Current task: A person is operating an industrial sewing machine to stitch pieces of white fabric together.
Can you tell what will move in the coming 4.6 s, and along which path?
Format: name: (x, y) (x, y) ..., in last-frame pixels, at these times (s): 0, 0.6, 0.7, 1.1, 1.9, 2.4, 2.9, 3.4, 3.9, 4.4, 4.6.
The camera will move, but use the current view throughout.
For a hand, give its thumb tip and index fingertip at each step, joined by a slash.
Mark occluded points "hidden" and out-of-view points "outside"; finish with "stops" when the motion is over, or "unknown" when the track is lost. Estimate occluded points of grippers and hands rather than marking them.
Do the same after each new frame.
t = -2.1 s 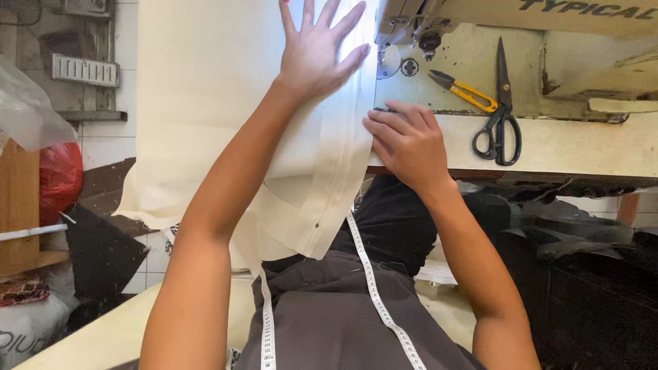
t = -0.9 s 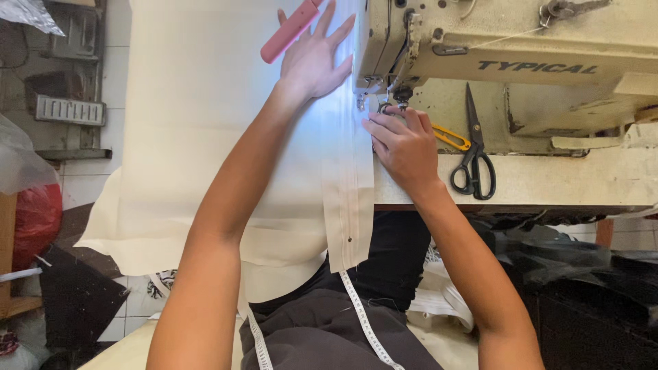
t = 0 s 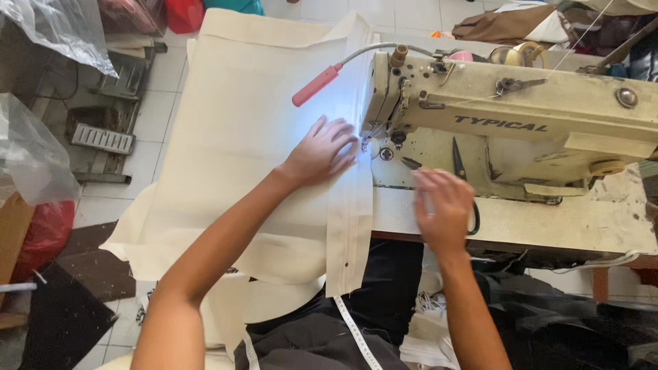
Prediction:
cream fabric panel with zipper: (262, 149) (266, 146) (265, 147) (262, 147) (275, 142) (270, 153) (270, 162) (276, 176) (278, 177) (270, 182) (268, 183)
left hand: (353, 157)/(357, 138) (349, 184)/(359, 167) (348, 184)/(359, 166) (347, 185)/(358, 168) (322, 244)/(367, 226) (308, 253)/(364, 249) (339, 280)/(348, 273) (345, 297)/(351, 293) (341, 295)/(350, 293) (331, 285)/(338, 286) (331, 287)/(339, 288)
right hand: (419, 188)/(415, 172) (517, 185)/(525, 183) (515, 184)/(522, 184) (523, 188)/(531, 181) (620, 176)/outside (622, 164)/outside (366, 249)/(368, 236) (347, 292)/(345, 287) (343, 297)/(340, 275) (360, 256)/(351, 254) (347, 254)/(343, 251)

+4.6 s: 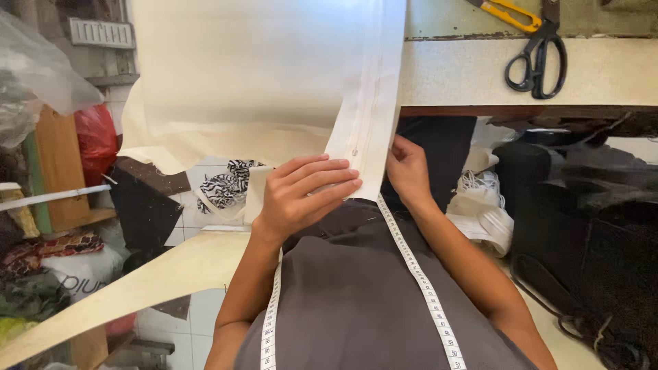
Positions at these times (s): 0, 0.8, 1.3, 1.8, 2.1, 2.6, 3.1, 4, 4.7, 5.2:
cream fabric panel with zipper: (262, 60) (258, 71) (262, 74) (260, 70) (255, 61) (256, 49) (245, 39) outside outside outside
left hand: (350, 187)/(359, 187) (368, 198)/(375, 196) (374, 210)/(374, 196) (364, 202)/(376, 193) (352, 208)/(365, 200) (356, 208)/(363, 205) (358, 119)/(373, 81) (352, 63)/(379, 41) outside (357, 23)/outside
right hand: (375, 142)/(371, 138) (365, 195)/(359, 187) (377, 209)/(361, 179) (387, 217)/(361, 178) (401, 200)/(375, 182) (387, 62)/(386, 67) (393, 111)/(386, 111) (395, 62)/(390, 65) (403, 8)/(397, 5) (399, 43)/(393, 33)

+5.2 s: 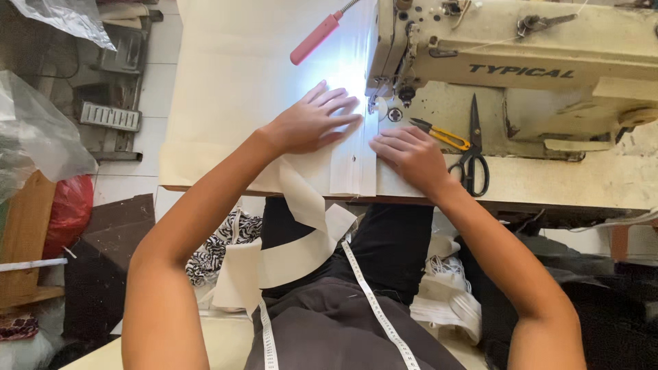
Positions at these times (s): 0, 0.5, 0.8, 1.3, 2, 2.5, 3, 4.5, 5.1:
cream fabric panel with zipper: (269, 77) (273, 79) (273, 80) (270, 73) (271, 71) (274, 66) (271, 70) (250, 114) (245, 109)
yellow thread snips: (442, 135) (442, 135) (442, 135) (442, 135) (442, 135) (442, 135) (442, 135) (379, 160) (368, 159)
left hand: (346, 138)/(359, 121) (345, 167)/(363, 147) (344, 173)/(363, 157) (344, 160)/(364, 146) (343, 150)/(364, 135) (345, 154)/(366, 136) (345, 156)/(365, 136) (350, 183)/(351, 146) (348, 183)/(352, 146)
right hand: (376, 153)/(371, 146) (376, 168)/(370, 166) (377, 169)/(373, 170) (376, 157)/(372, 159) (551, 145)/(566, 139) (553, 145)/(575, 139) outside (365, 162)/(376, 155) (358, 160)/(366, 157)

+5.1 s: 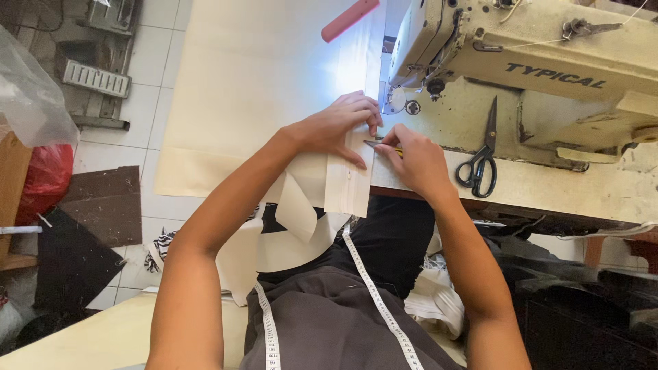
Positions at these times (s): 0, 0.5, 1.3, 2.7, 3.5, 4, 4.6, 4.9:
cream fabric panel with zipper: (269, 82) (278, 79) (283, 75) (282, 96) (285, 95) (282, 92) (277, 85) (283, 94)
yellow thread snips: (393, 148) (407, 142) (402, 139) (445, 128) stops
left hand: (368, 170)/(375, 133) (363, 175)/(373, 127) (365, 173)/(371, 121) (274, 186)/(302, 144) (366, 188)/(360, 183) (366, 153)/(361, 153) (382, 149)/(380, 139) (396, 166)/(393, 115)
right hand: (379, 148)/(387, 145) (396, 144)/(407, 138) (392, 143)/(402, 136) (370, 179)/(361, 171) (392, 156)/(385, 156) (399, 160)/(393, 154) (400, 162)/(376, 171) (383, 166)/(378, 167)

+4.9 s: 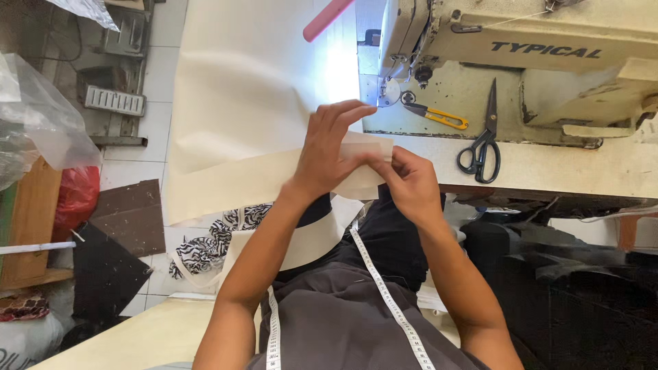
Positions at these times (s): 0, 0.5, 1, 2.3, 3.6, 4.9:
cream fabric panel with zipper: (265, 98) (264, 97) (262, 98) (262, 75) (251, 87) (237, 85)
left hand: (382, 158)/(374, 107) (366, 142)/(353, 147) (363, 130)/(354, 141) (347, 146)/(340, 150) (357, 125)/(352, 130) (349, 125)/(347, 129)
right hand: (372, 159)/(368, 161) (377, 150)/(377, 154) (371, 149)/(370, 163) (377, 174)/(373, 165) (395, 126)/(386, 102) (423, 91)/(426, 96)

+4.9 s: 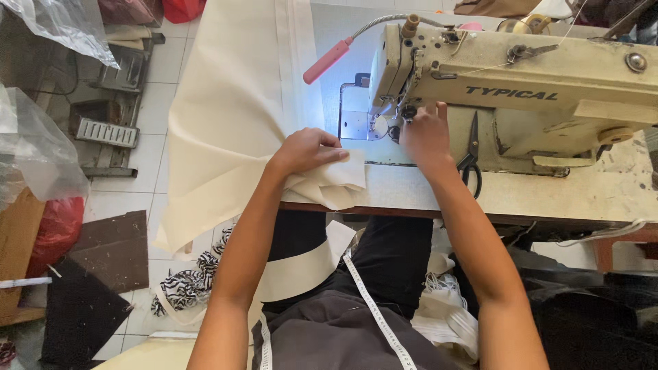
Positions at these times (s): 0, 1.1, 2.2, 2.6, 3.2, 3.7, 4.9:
left hand: (344, 155)/(342, 159) (349, 141)/(348, 150) (361, 131)/(353, 129) (359, 127)/(353, 126) (368, 161)/(368, 141) (362, 157)/(360, 154) (362, 138)/(355, 136)
right hand: (409, 125)/(412, 129) (364, 165)/(369, 160) (375, 161)/(373, 157) (374, 156)/(372, 152) (378, 154)/(376, 149) (374, 159)/(373, 152) (374, 164)/(367, 164)

